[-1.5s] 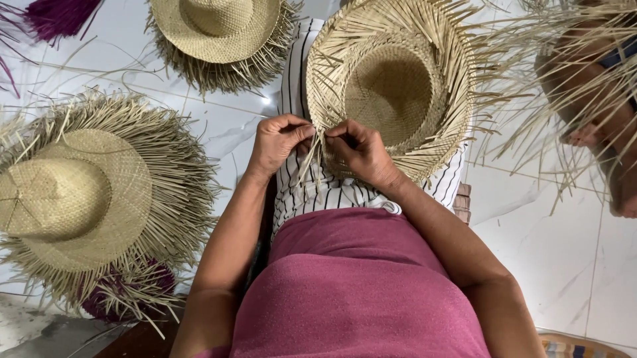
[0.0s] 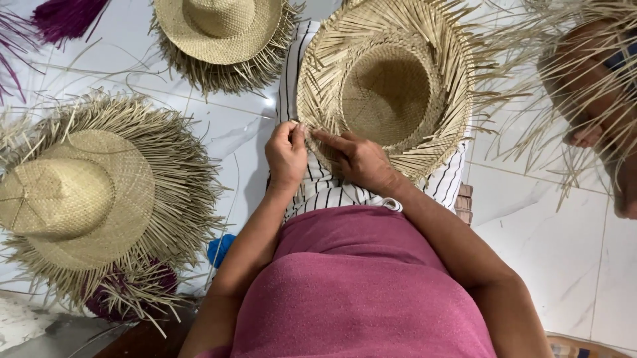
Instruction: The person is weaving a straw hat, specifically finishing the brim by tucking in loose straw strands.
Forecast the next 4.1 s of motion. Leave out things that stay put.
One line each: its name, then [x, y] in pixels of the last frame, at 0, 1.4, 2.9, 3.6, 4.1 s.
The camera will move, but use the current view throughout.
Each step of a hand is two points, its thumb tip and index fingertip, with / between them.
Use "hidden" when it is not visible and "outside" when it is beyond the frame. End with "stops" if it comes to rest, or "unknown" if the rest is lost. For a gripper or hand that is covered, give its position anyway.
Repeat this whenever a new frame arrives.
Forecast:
left hand: [303, 125]/[303, 134] [296, 140]/[303, 126] [242, 224]/[274, 236] [307, 173]/[306, 185] [292, 159]/[287, 148]
right hand: [338, 155]/[315, 131] [354, 159]/[333, 138] [357, 162]/[336, 142] stops

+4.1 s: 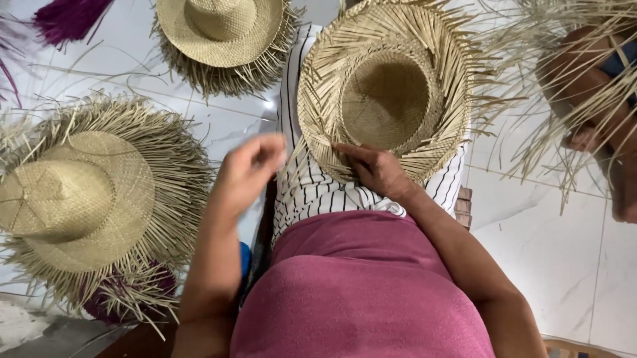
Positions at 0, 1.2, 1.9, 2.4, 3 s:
left hand: [291, 162]/[286, 151] [309, 126]/[308, 125] [312, 128]/[312, 127] [310, 140]/[313, 128] [311, 144]/[319, 133]
right hand: [355, 165]/[335, 146] [340, 152]/[323, 136] [340, 150]/[326, 139] [335, 149]/[324, 140] [340, 147]/[330, 143]

